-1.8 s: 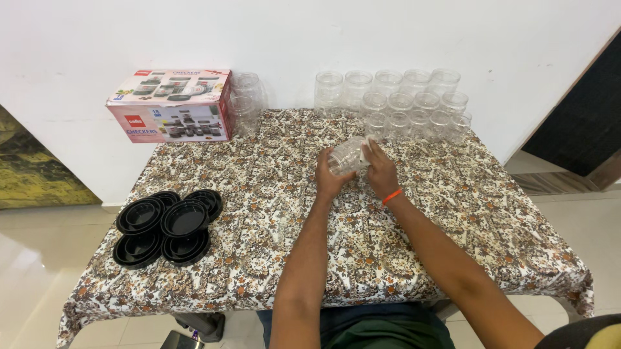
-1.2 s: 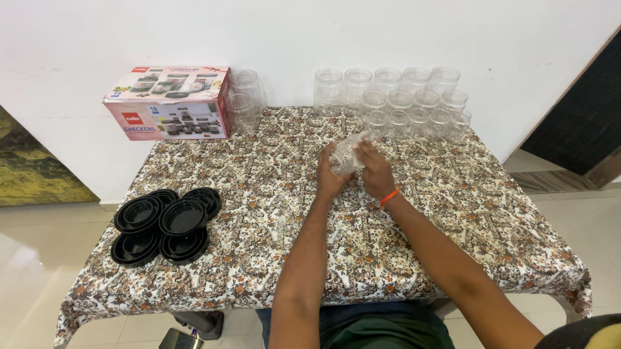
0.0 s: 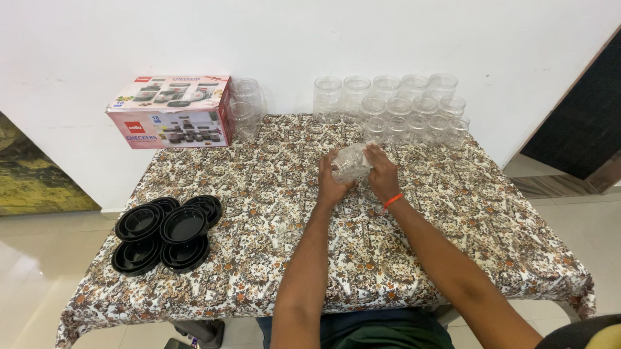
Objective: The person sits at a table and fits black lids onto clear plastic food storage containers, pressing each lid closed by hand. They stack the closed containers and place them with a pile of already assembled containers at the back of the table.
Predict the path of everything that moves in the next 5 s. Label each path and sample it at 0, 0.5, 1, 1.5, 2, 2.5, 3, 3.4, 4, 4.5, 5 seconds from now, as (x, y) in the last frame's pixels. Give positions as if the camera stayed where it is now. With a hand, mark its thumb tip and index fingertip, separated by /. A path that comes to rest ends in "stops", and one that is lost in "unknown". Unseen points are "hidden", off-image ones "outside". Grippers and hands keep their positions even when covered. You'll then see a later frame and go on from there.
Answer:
clear plastic jar: (350, 163) (353, 163) (349, 163) (348, 161) (350, 160) (345, 162) (345, 167) (335, 165) (334, 165) (328, 166) (333, 163)
small white wiping cloth: (368, 155) (375, 156) (344, 165) (343, 164) (374, 159) (337, 172) (367, 161) (338, 163) (346, 158) (335, 158) (350, 160)
left hand: (358, 182)/(339, 149) (355, 182)/(336, 150) (353, 178)/(335, 154) (352, 180)/(331, 159) (361, 178)/(329, 152) (335, 161)/(328, 152) (342, 162)/(329, 151) (322, 156)/(324, 153) (323, 158)/(321, 151) (321, 157)/(310, 152) (319, 156)/(314, 150)
right hand: (374, 161)/(361, 149) (379, 159)/(370, 144) (355, 171)/(344, 159) (358, 171)/(342, 161) (376, 162)/(368, 148) (352, 178)/(334, 168) (364, 162)/(358, 154) (336, 183)/(328, 167) (338, 175)/(348, 143) (324, 198)/(331, 158) (337, 177)/(348, 152)

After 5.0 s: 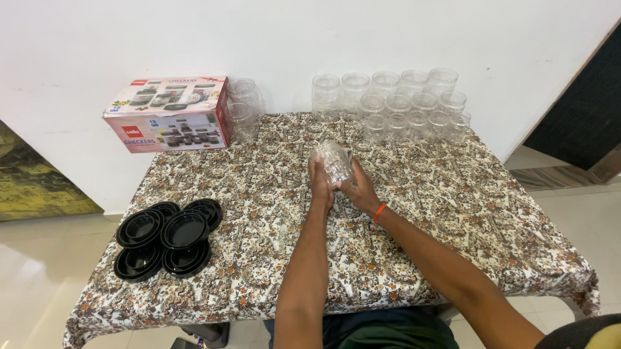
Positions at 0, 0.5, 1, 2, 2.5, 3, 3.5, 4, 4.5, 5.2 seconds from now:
clear plastic jar: (333, 164) (339, 168) (318, 162) (318, 165) (329, 164) (327, 164) (328, 170) (337, 169) (316, 162) (324, 168)
small white wiping cloth: (349, 161) (351, 152) (327, 173) (324, 170) (349, 167) (348, 169) (335, 153) (347, 156) (327, 165) (330, 157)
left hand: (318, 157)/(313, 151) (333, 158)/(330, 150) (297, 163)/(299, 154) (306, 162)/(301, 159) (314, 162)/(314, 151) (310, 160)/(319, 153) (321, 161)/(323, 152) (325, 162)/(324, 155) (297, 162)/(310, 151) (314, 162)/(311, 154)
right hand: (337, 179)/(347, 153) (354, 166)/(352, 150) (331, 188)/(317, 177) (325, 186)/(321, 178) (352, 167)/(348, 179) (349, 171)/(346, 170) (341, 169)/(331, 158) (351, 165)/(345, 155) (335, 178)/(327, 169) (328, 183)/(320, 170)

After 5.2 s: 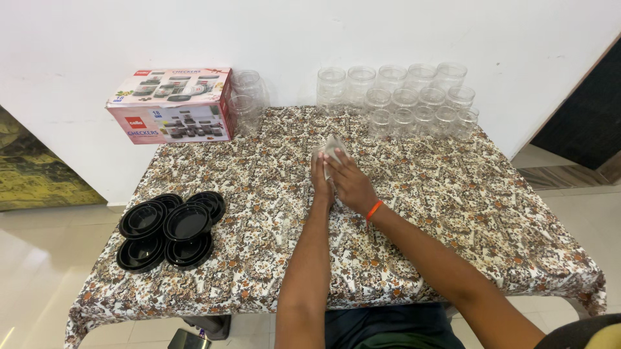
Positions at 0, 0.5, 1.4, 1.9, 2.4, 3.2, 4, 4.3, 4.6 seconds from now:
clear plastic jar: (329, 162) (350, 169) (320, 157) (330, 155) (330, 156) (335, 155) (335, 157) (329, 154) (340, 160)
small white wiping cloth: (335, 151) (368, 161) (344, 167) (353, 171) (354, 170) (365, 160) (352, 153) (343, 150) (350, 146)
left hand: (319, 155)/(316, 148) (331, 156)/(348, 155) (294, 159)/(302, 149) (334, 156)/(311, 150) (338, 157)/(310, 150) (344, 159)/(315, 149) (330, 154)/(312, 150) (320, 153)/(311, 145) (339, 155)/(329, 141)
right hand: (333, 177)/(325, 163) (368, 155)/(360, 158) (342, 170)/(338, 170) (350, 170)/(343, 172) (352, 170)/(345, 168) (360, 163)/(355, 159) (361, 160)/(352, 153) (336, 178)/(329, 159) (336, 177)/(352, 139)

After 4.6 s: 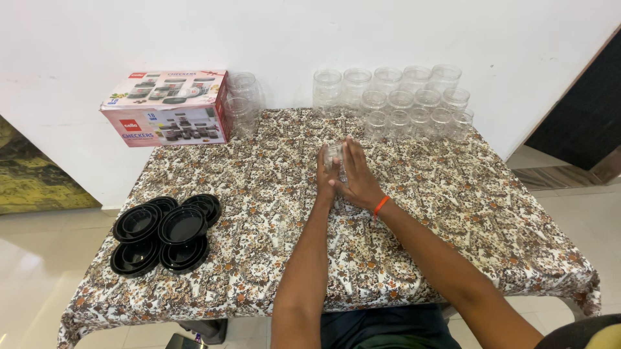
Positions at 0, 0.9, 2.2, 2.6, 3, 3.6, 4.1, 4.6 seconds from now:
clear plastic jar: (336, 162) (322, 159) (321, 160) (336, 166) (335, 161) (328, 152) (343, 155) (348, 156)
small white wiping cloth: (345, 148) (337, 158) (337, 159) (347, 149) (353, 154) (362, 158) stops
left hand: (335, 157)/(325, 143) (315, 155)/(306, 148) (306, 156)/(307, 153) (325, 158)/(319, 153) (335, 161)/(319, 148) (329, 155)/(309, 147) (350, 168)/(325, 149) (357, 174)/(329, 146)
right hand: (332, 179)/(347, 141) (325, 196)/(328, 158) (326, 202)/(324, 165) (326, 192)/(331, 152) (334, 178)/(346, 151) (357, 162)/(356, 159) (366, 160)/(362, 148) (371, 161)/(362, 150)

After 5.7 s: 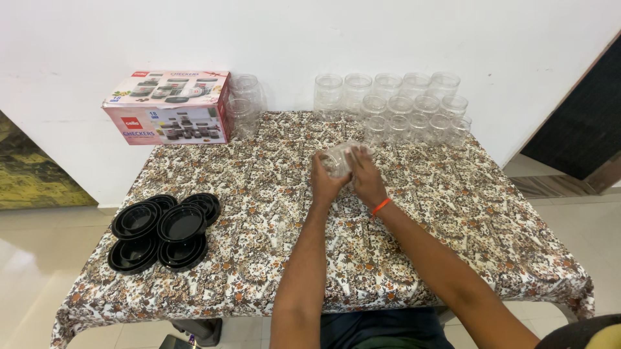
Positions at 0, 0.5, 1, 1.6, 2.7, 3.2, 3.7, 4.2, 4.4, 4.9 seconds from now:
clear plastic jar: (343, 159) (343, 159) (351, 161) (351, 160) (353, 164) (339, 156) (355, 158) (352, 165) (350, 169) (336, 154)
small white wiping cloth: (353, 155) (341, 163) (363, 150) (368, 153) (359, 151) (342, 163) (374, 151) (366, 154) (349, 158) (341, 162)
left hand: (352, 174)/(322, 151) (347, 176)/(329, 154) (354, 178)/(341, 151) (354, 179)/(337, 150) (353, 183)/(346, 149) (340, 167)/(318, 150) (350, 178)/(338, 147) (356, 185)/(329, 144) (360, 187)/(339, 143) (339, 167)/(304, 149)
right hand: (355, 169)/(345, 151) (349, 175)/(334, 161) (372, 161)/(359, 144) (372, 162)/(362, 147) (370, 159)/(356, 149) (352, 171)/(335, 165) (375, 157)/(370, 144) (368, 158)/(361, 150) (361, 164)/(346, 156) (354, 172)/(336, 163)

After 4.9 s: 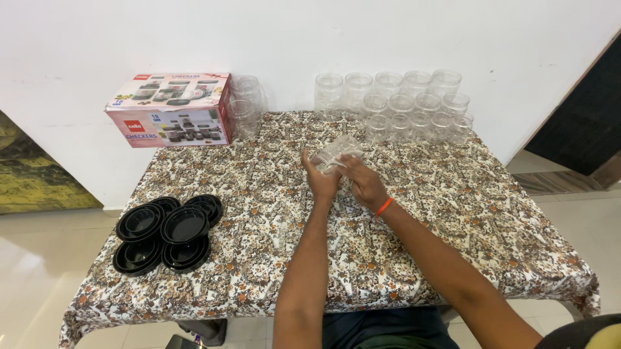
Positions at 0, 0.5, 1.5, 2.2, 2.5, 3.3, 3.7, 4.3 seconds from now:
clear plastic jar: (337, 155) (348, 160) (347, 160) (354, 162) (352, 160) (347, 162) (349, 160) (355, 160)
small white wiping cloth: (342, 163) (351, 155) (363, 150) (369, 152) (376, 151) (342, 160) (363, 151) (374, 150)
left hand: (341, 168)/(305, 150) (353, 175)/(319, 145) (359, 177)/(321, 145) (357, 180)/(344, 151) (362, 177)/(324, 147) (353, 179)/(332, 152) (350, 180)/(333, 154) (354, 183)/(331, 152)
right hand: (355, 173)/(337, 164) (357, 170)/(341, 159) (372, 163)/(357, 149) (375, 159)/(369, 140) (375, 159)/(373, 145) (343, 164)/(334, 154) (370, 156)/(356, 145) (378, 157)/(369, 142)

